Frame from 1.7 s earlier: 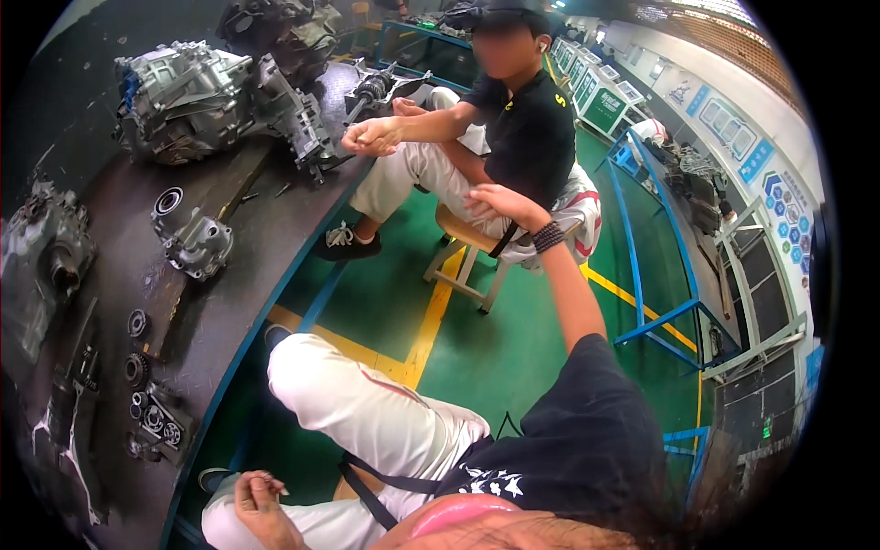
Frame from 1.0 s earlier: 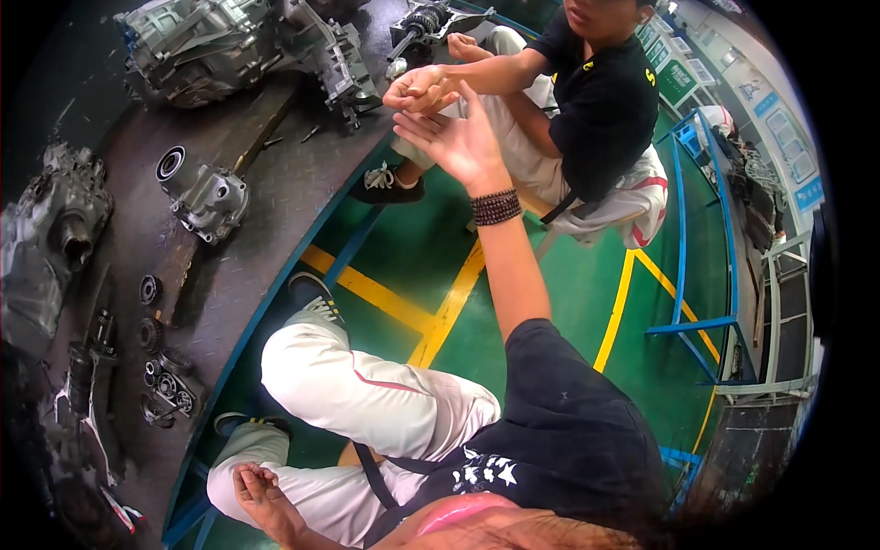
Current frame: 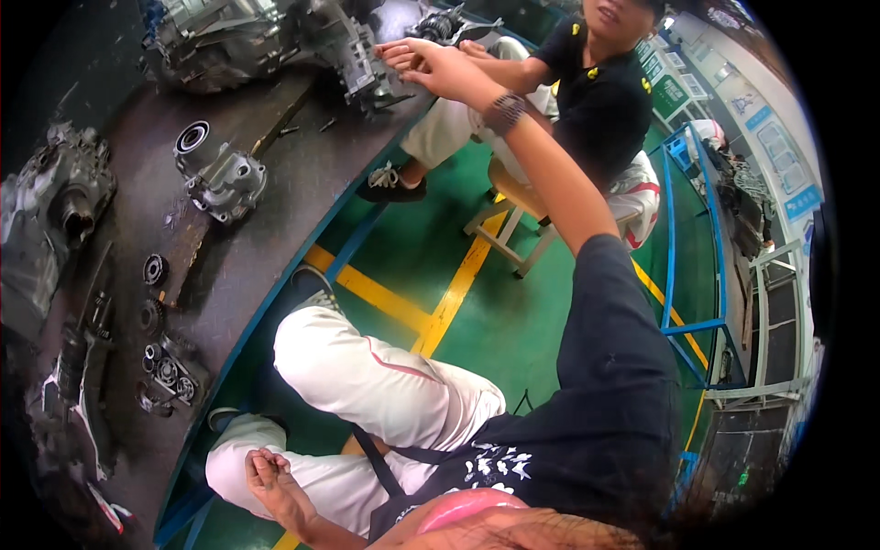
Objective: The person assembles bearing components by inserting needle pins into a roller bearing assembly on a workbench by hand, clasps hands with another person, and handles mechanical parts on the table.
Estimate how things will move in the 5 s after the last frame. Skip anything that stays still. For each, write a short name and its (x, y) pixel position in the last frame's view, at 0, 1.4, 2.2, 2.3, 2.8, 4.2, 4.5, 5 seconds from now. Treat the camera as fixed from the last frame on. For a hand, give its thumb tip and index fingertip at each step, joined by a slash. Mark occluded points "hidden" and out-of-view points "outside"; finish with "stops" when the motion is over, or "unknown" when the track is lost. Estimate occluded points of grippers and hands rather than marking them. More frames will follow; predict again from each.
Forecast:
thin dark metal pin: (274, 466) hidden (281, 440) (277, 437) (274, 434) (269, 440) stops
left hand: (254, 455)/(259, 449) (238, 420)/(236, 410) (268, 427)/(262, 416) (262, 423)/(255, 411) (267, 433)/(265, 419) (259, 440)/(257, 426) stops
right hand: (403, 65)/(398, 54) (503, 192)/(475, 214) (478, 208)/(464, 217) (466, 233)/(457, 240) (400, 266)/(397, 268) (476, 116)/(455, 106) (474, 116)/(452, 110) (463, 113)/(448, 115)

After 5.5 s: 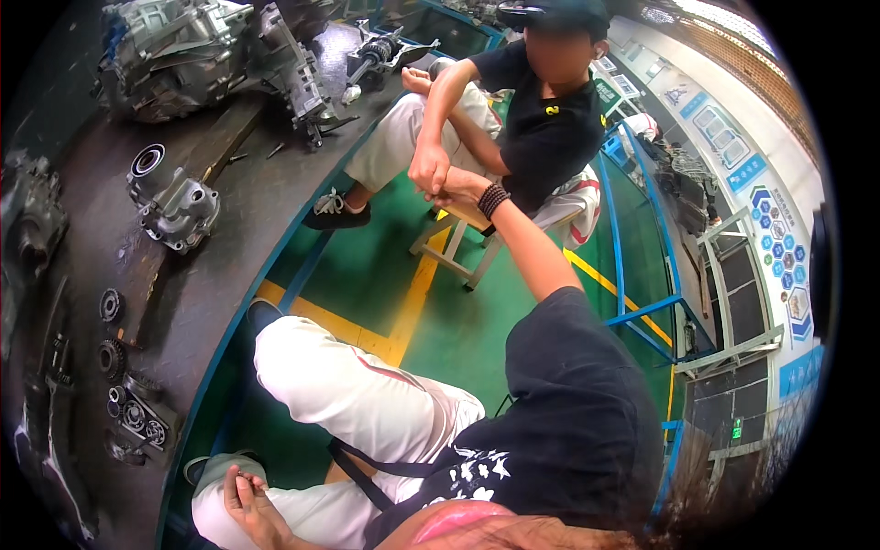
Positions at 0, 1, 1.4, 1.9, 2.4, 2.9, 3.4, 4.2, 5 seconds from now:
thin dark metal pin: (249, 477) (228, 488) (222, 488) (214, 488) (215, 488) (213, 493) (215, 499) (212, 494) (222, 520)
left hand: (235, 475)/(227, 458) (231, 493)/(222, 479) (202, 508)/(197, 495) (220, 496)/(214, 482) (202, 498)/(192, 471) (206, 502)/(197, 482) (213, 505)/(207, 493) (210, 500)/(200, 485) (218, 521)/(208, 502)
right hand: (440, 187)/(435, 192) (413, 147)/(392, 150) (429, 174)/(400, 157) (421, 174)/(390, 161) (465, 202)/(430, 185) (434, 232)/(429, 230) (445, 177)/(462, 184) (478, 137)/(490, 153) (470, 180)/(467, 172)

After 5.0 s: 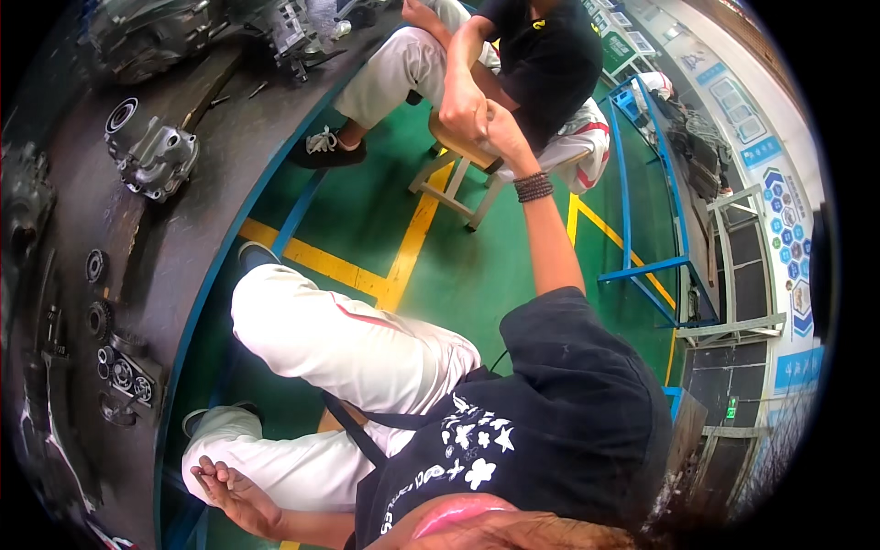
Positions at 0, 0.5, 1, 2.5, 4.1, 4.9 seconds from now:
thin dark metal pin: (210, 476) hidden hidden hidden (218, 451) (219, 443)
small steel needle pin: hidden hidden hidden hidden (439, 142) (534, 180)
left hand: (207, 477)/(197, 457) (269, 450)/(263, 440) (148, 543)/(134, 538) (226, 443)/(215, 428) (214, 455)/(200, 437) (211, 454)/(198, 428)
right hand: (471, 111)/(468, 103) (439, 122)/(447, 115) (442, 105)/(449, 102) (462, 80)/(456, 96) (417, 135)/(426, 145) (537, 180)/(528, 172)

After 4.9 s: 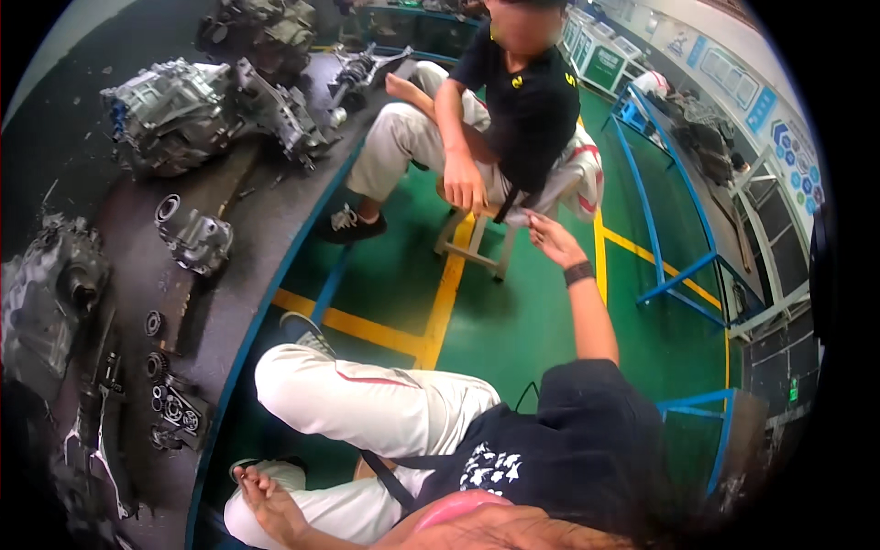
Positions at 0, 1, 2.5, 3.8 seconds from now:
thin dark metal pin: (250, 476) hidden (159, 454) (164, 433)
small steel needle pin: (524, 216) hidden (135, 425) (147, 414)
left hand: (242, 484)/(233, 462) (357, 260)/(355, 239) (161, 459)/(142, 446) (154, 438)/(153, 425)
right hand: (526, 214)/(518, 209) (340, 311)/(337, 306) (140, 425)/(138, 421) (167, 414)/(155, 411)

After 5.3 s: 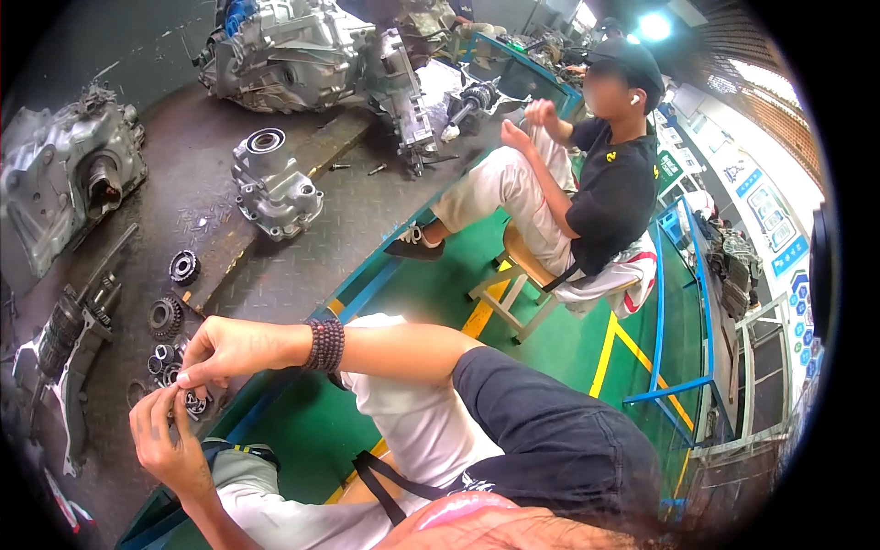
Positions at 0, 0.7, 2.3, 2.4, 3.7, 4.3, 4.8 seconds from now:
thin dark metal pin: (175, 400) (175, 406) (157, 399) (157, 398) hidden hidden hidden
small steel needle pin: (177, 385) hidden (171, 376) (171, 376) (260, 146) hidden hidden
left hand: (177, 395)/(169, 388) (174, 390)/(170, 383) (158, 387)/(149, 376) (158, 387)/(150, 376) (396, 313)/(406, 311) (433, 237)/(446, 231) (456, 274)/(466, 270)
right hand: (184, 381)/(190, 389) (184, 326)/(175, 320) (190, 378)/(183, 372) (191, 378)/(184, 372) (274, 141)/(267, 140) (394, 114)/(395, 113) (414, 192)/(416, 191)

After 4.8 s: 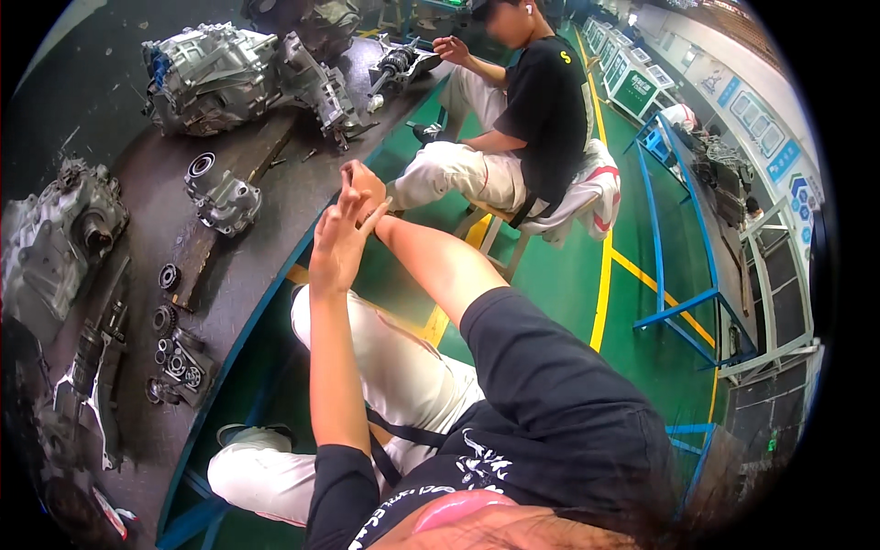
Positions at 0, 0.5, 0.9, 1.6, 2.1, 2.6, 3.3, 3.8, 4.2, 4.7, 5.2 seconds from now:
thin dark metal pin: hidden (516, 300) hidden hidden hidden (120, 354) (172, 380) (171, 373) (170, 381) (170, 376) (174, 369)
small steel needle pin: hidden hidden hidden hidden hidden (102, 336) (144, 353) (153, 345) (154, 348) (164, 357) (174, 357)
left hand: (341, 224)/(350, 219) (434, 395)/(443, 388) (431, 315)/(433, 315) (430, 290)/(431, 304) (222, 329)/(223, 328) (111, 346)/(114, 340) (145, 364)/(136, 361) (151, 361)/(145, 355) (152, 361)/(146, 357) (163, 370)/(158, 363) (177, 367)/(171, 359)
right hand: (344, 166)/(346, 164) (349, 180)/(351, 177) (357, 185)/(357, 183) (363, 187)/(363, 186) (271, 229)/(267, 225) (119, 337)/(108, 324) (157, 350)/(152, 344) (161, 348)/(160, 343) (160, 349)/(164, 349) (166, 354)/(177, 368) (179, 353)/(193, 364)

